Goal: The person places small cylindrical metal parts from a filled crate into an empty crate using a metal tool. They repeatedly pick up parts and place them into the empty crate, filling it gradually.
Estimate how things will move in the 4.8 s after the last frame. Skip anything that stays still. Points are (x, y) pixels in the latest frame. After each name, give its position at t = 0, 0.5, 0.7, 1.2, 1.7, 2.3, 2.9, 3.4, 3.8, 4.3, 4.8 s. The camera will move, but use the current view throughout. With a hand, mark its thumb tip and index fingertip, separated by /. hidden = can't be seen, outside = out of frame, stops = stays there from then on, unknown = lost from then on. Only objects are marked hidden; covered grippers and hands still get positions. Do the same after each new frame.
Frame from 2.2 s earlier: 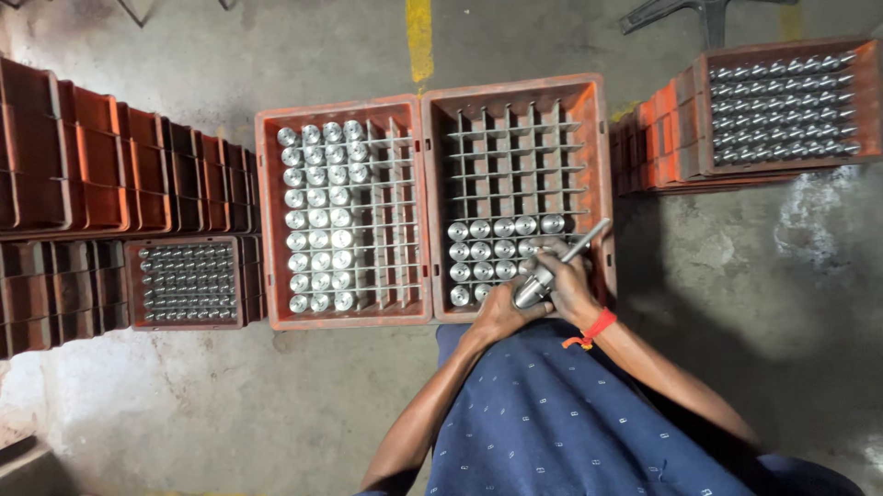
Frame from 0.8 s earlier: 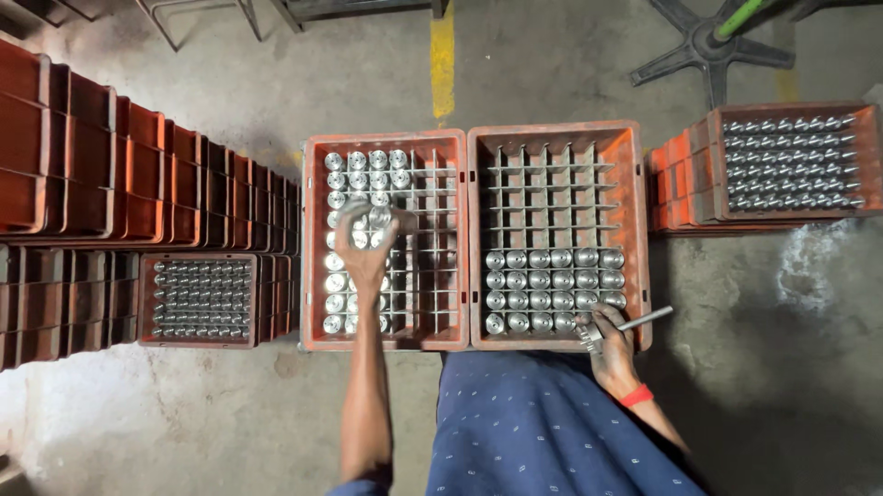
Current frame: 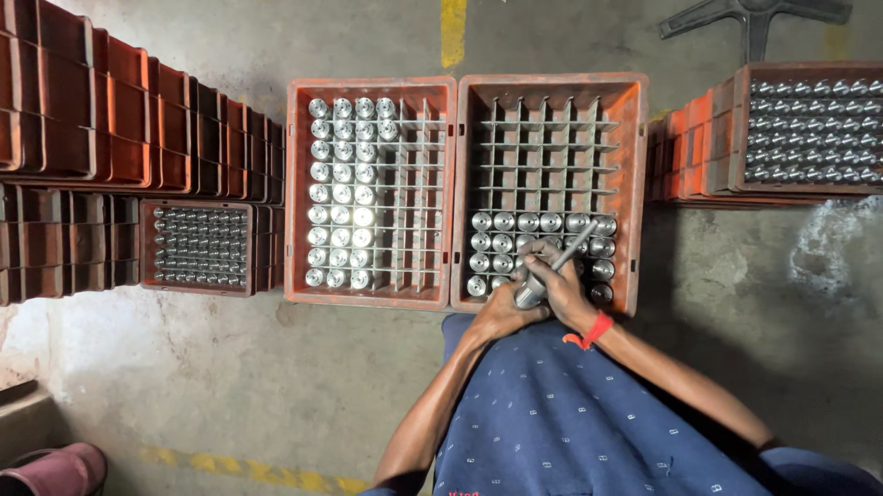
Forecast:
metal tool with rod handle: (563, 258) (623, 249) (617, 266) (606, 294) (580, 285) (562, 253) (628, 260) (623, 310) (616, 310) (570, 255) (637, 243)
cylindrical metal part: (530, 292) (483, 204) stops
cylindrical metal part: (388, 130) (388, 130) (388, 130) (389, 130) (428, 220) (526, 291) (505, 201) stops
cylindrical metal part: (386, 107) (386, 107) (386, 107) (386, 107) (386, 107) (386, 107) (386, 107) (389, 109) (373, 142) (527, 285) (524, 231)
left hand: (546, 314)/(537, 297) (473, 215)/(483, 184) (454, 229)/(472, 204) (413, 129)/(389, 113) (460, 221)/(460, 218) (543, 311)/(535, 291) (483, 219)/(496, 191) (409, 115)/(382, 92) (404, 155)/(388, 138) (537, 308)/(534, 290) (531, 243)/(513, 217)
right hand: (527, 260)/(522, 253) (595, 234)/(595, 226) (589, 254)/(587, 245) (581, 278)/(579, 267) (552, 271)/(550, 264) (527, 256)/(522, 249) (599, 244)/(599, 234) (600, 291)/(597, 281) (592, 292)/(590, 283) (536, 248)/(534, 242) (608, 228)/(609, 218)

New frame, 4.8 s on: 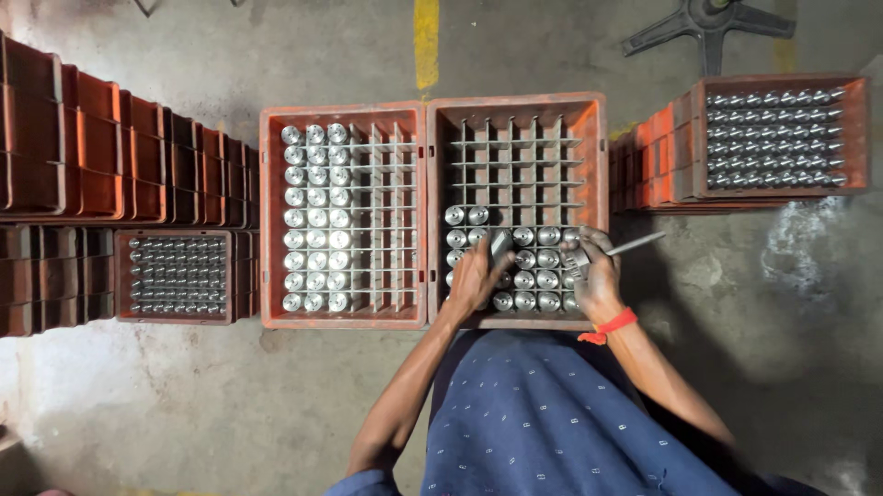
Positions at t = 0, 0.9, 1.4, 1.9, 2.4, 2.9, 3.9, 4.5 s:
metal tool with rod handle: (610, 252) (572, 281) (543, 278) (557, 273) (631, 255) (611, 286) (544, 259) (637, 253)
cylindrical metal part: (498, 247) (501, 215) stops
cylindrical metal part: (338, 281) (344, 280) (403, 274) (524, 302) (519, 220) (524, 215) stops
cylindrical metal part: (338, 302) (338, 302) (338, 302) (338, 302) (338, 302) (338, 302) (496, 297) (530, 236)
left hand: (509, 257)/(490, 233) (365, 282)/(344, 278) (433, 265)/(426, 281) (537, 320)/(526, 295) (503, 249)/(517, 209) (392, 292)/(379, 267) (505, 313)/(499, 293) (527, 252)/(516, 217)
right hand: (581, 239)/(581, 229) (546, 273)/(543, 266) (513, 275)/(508, 266) (522, 269)/(518, 263) (604, 237)/(604, 229) (584, 273)/(581, 265) (513, 254)/(511, 246) (611, 236)/(610, 227)

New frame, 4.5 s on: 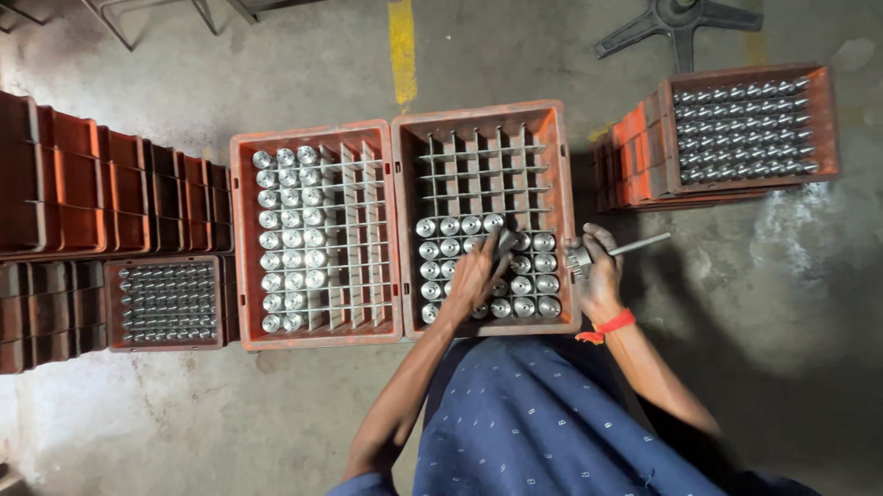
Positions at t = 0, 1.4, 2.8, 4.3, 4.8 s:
metal tool with rod handle: (613, 252) (532, 279) (605, 285) (544, 261) (579, 262)
cylindrical metal part: (506, 242) (519, 220) stops
cylindrical metal part: (316, 278) (385, 278) (544, 219) stops
cylindrical metal part: (316, 258) (316, 258) (316, 258) (487, 301) (427, 210)
left hand: (506, 258)/(492, 224) (410, 273)/(406, 277) (395, 261)/(389, 246) (506, 314)/(486, 288) (417, 223)/(427, 195)
right hand: (586, 237)/(584, 228) (505, 279)/(498, 270) (576, 270)/(577, 261) (517, 256)/(512, 246) (552, 250)/(555, 242)

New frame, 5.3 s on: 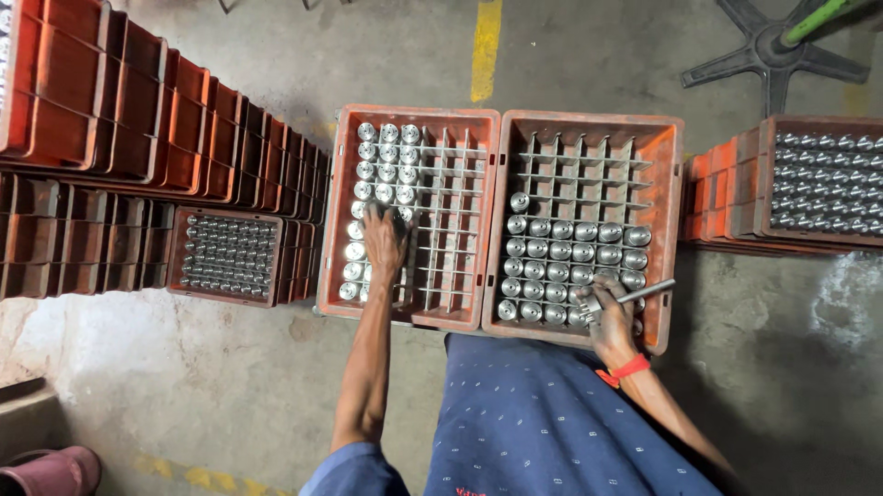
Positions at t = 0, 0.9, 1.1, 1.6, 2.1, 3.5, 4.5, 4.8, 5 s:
metal tool with rod handle: (624, 299) (588, 285) (609, 277) (629, 288) (622, 309) (661, 277) (627, 318) (596, 285) (590, 266)
cylindrical metal part: (402, 215) (554, 311) (559, 302) (516, 183) stops
cylindrical metal part: (406, 194) (406, 194) (406, 194) (406, 194) (404, 196) (521, 189) (521, 160) stops
cylindrical metal part: (407, 175) (407, 175) (407, 175) (407, 175) (407, 175) (407, 175) (393, 184) (488, 253) (536, 298)
left hand: (415, 220)/(392, 202) (559, 331)/(549, 317) (571, 328)/(554, 305) (504, 189)/(517, 169) (421, 195)/(395, 177) (510, 211)/(512, 170) (414, 189)/(389, 171) (506, 265)/(493, 252) (540, 314)/(533, 288)
right hand: (596, 284)/(595, 277) (551, 279)/(547, 273) (580, 266)/(578, 258) (599, 271)/(599, 263) (596, 294)/(597, 287) (634, 256)/(636, 250) (600, 301)/(600, 291) (565, 278)/(562, 268) (558, 257)/(556, 252)

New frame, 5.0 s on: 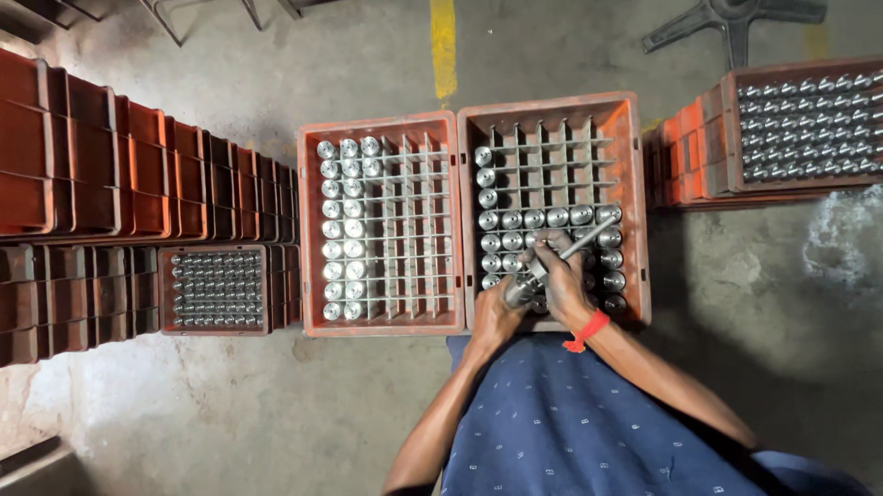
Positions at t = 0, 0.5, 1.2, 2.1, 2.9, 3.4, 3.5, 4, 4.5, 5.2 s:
metal tool with rod handle: (570, 249) (610, 244) (637, 291) (573, 260) (633, 243) (635, 294) (637, 300) (616, 303) (572, 262) (637, 262)
cylindrical metal part: (521, 289) (531, 277) (482, 134) stops
cylindrical metal part: (371, 167) (371, 167) (371, 167) (496, 274) (503, 212) (511, 197) stops
cylindrical metal part: (370, 146) (370, 146) (370, 146) (370, 146) (370, 146) (370, 146) (370, 146) (363, 182) (533, 296) (505, 180)
left hand: (529, 303)/(518, 279) (547, 292)/(530, 266) (425, 182)/(409, 153) (511, 280)/(491, 256) (507, 225)/(492, 198) (411, 174)/(385, 145) (389, 161)/(361, 140) (392, 190)/(366, 171) (543, 315)/(537, 297) (492, 190)/(506, 155)
right hand: (537, 245)/(535, 241) (581, 236)/(580, 227) (609, 273)/(607, 264) (542, 255)/(539, 252) (603, 228)/(603, 218) (607, 278)/(605, 267) (609, 284)/(608, 275) (589, 290)/(587, 281) (537, 260)/(536, 255) (606, 245)/(610, 239)

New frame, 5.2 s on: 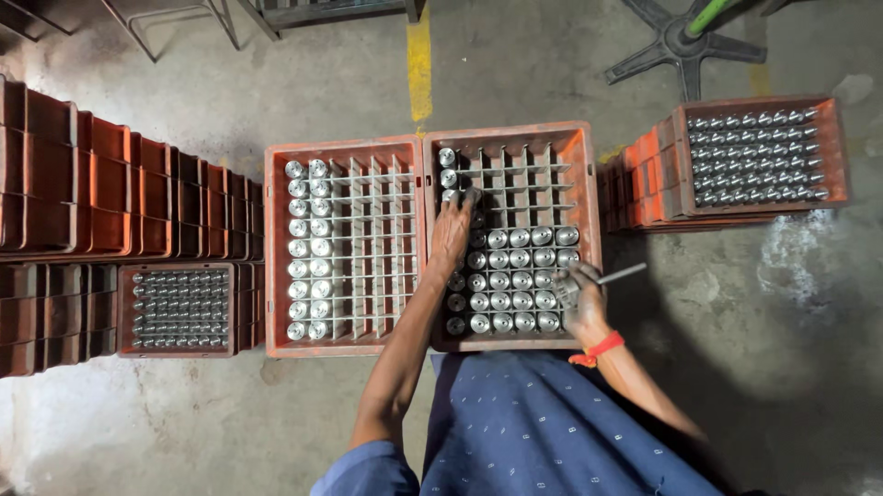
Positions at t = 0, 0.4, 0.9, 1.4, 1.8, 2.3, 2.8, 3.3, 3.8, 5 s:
metal tool with rod handle: (599, 281) (598, 298) (561, 298) (529, 278) (535, 285) (602, 283) (599, 302) (577, 297) (531, 286) (609, 309)
cylindrical metal part: (320, 288) (320, 288) (316, 296) (469, 307) (508, 318) (469, 180) stops
cylindrical metal part: (317, 329) (317, 329) (317, 329) (317, 329) (317, 329) (317, 329) (317, 329) (317, 332) (462, 311) (472, 157)
left hand: (460, 211)/(474, 178) (413, 277)/(408, 256) (337, 300)/(312, 288) (483, 312)/(468, 294) (523, 338)/(514, 321) (456, 190)/(476, 148) (359, 304)/(350, 279) (336, 329)/(312, 326) (471, 323)/(459, 300) (475, 232)/(473, 214)
right hand: (569, 265)/(573, 259) (566, 287)/(567, 280) (533, 295)/(528, 288) (499, 276)/(495, 269) (503, 286)/(499, 282) (573, 266)/(576, 260) (571, 291)/(570, 284) (549, 293)/(545, 286) (502, 285)/(499, 279) (582, 296)/(582, 287)

